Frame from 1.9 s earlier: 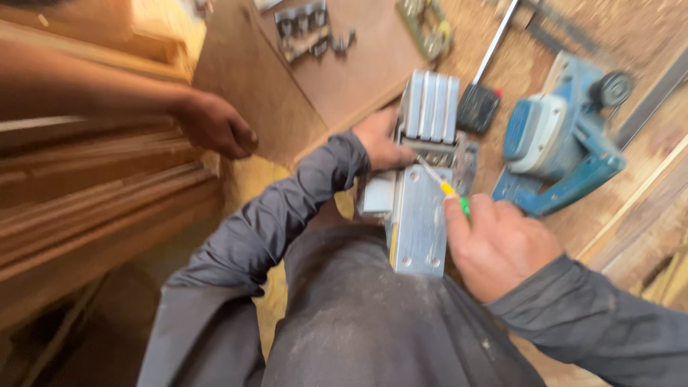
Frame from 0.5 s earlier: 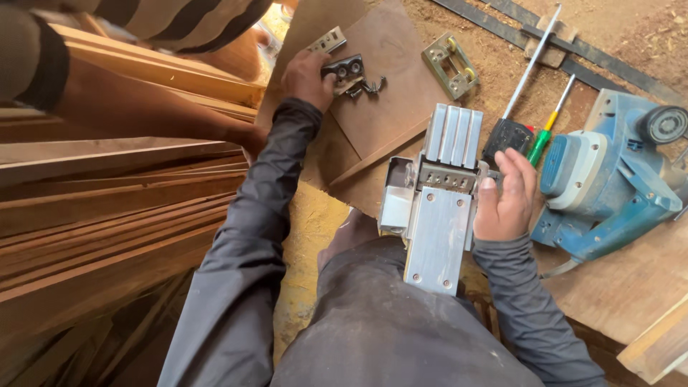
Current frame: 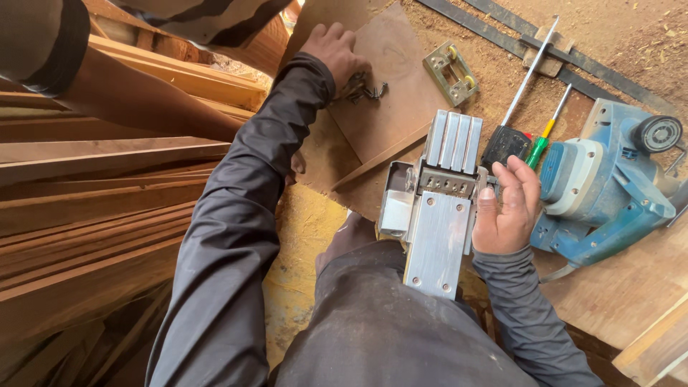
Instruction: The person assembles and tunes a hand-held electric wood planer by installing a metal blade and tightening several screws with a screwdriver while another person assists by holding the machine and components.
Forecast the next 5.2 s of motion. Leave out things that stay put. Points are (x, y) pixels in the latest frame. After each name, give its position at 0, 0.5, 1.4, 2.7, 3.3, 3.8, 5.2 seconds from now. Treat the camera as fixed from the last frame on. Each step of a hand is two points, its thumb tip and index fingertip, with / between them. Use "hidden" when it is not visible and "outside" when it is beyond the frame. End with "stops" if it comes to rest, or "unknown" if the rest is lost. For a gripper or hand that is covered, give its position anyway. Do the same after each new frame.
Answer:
dark three-hole blade clamp plate: (337, 80) (330, 86) (447, 178) (442, 181) stops
left hand: (340, 77)/(364, 69) (332, 71)/(337, 67) (428, 170)/(421, 169) (429, 174)/(411, 174) (424, 176)/(426, 163) (423, 177)/(426, 166) (422, 179)/(423, 158)
right hand: (486, 190)/(497, 169) (497, 184)/(504, 163) (477, 181)/(480, 172) (468, 184)/(472, 178) (471, 192)/(477, 180) (471, 191)/(476, 179) (484, 187)/(486, 172)

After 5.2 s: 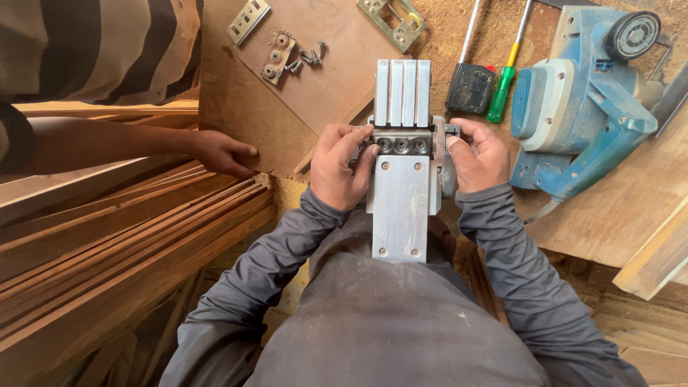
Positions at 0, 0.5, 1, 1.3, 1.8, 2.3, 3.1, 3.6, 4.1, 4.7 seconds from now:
left hand: (374, 148)/(368, 126) (332, 125)/(330, 104) (301, 81)/(293, 74) (298, 92)/(294, 87) (313, 87)/(309, 89) (400, 149)/(407, 158) (378, 165)/(389, 150) stops
right hand: (451, 140)/(452, 123) (456, 140)/(450, 124) (470, 128)/(459, 123) (477, 119)/(474, 118) (469, 136)/(477, 125) (404, 171)/(413, 153) (418, 152)/(421, 145) (419, 155)/(417, 146) (412, 151)/(419, 144) (410, 149)/(425, 145)

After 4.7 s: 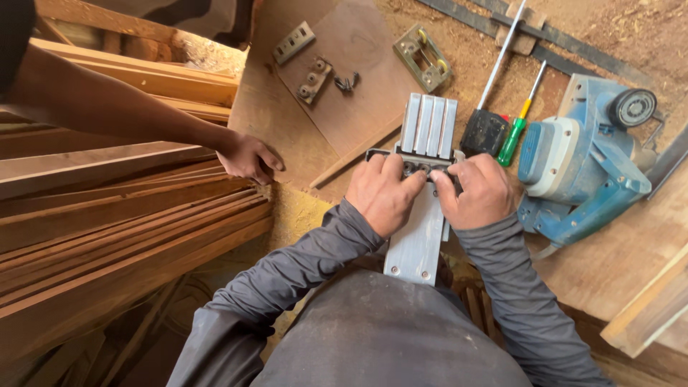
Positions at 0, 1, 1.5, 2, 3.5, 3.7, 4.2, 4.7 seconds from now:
left hand: (410, 189)/(421, 176) (409, 188)/(423, 174) (409, 187)/(424, 173) (410, 187)/(425, 174) (417, 189)/(436, 172) (416, 187)/(437, 170) (416, 189)/(432, 171) (420, 172)/(422, 150)
right hand: (437, 175)/(453, 174) (445, 175)/(451, 173) (436, 174)/(453, 180) (440, 177)/(455, 173) (450, 174)/(462, 175) (449, 176)/(463, 170) (447, 172)/(458, 175) (439, 182)/(450, 160)

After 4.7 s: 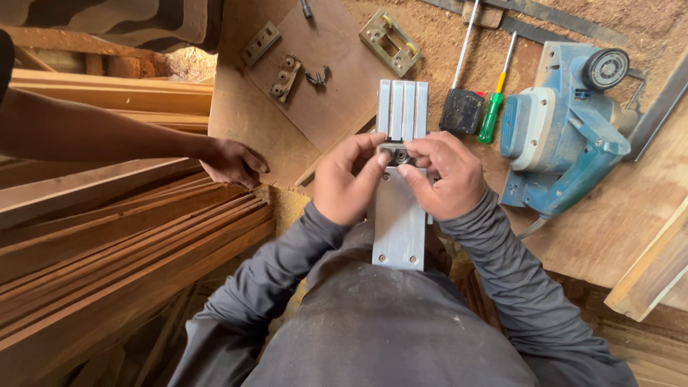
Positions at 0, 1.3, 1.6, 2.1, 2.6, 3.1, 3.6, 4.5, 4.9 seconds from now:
dark three-hole blade clamp plate: (399, 155) (384, 153) stops
left hand: (384, 161)/(383, 138) (373, 153)/(360, 136) (373, 153)/(361, 137) (373, 152)/(360, 138) (373, 152)/(360, 138) (374, 152)/(360, 138) (374, 152)/(361, 138) (370, 156)/(371, 145) (370, 157)/(368, 143)
right hand: (404, 168)/(411, 145) (400, 161)/(400, 153) (398, 161)/(398, 154) (392, 159)/(404, 152) (392, 160)/(406, 155) (393, 162)/(406, 157) (394, 159)/(402, 154) (400, 159)/(398, 150) (395, 156)/(395, 146)

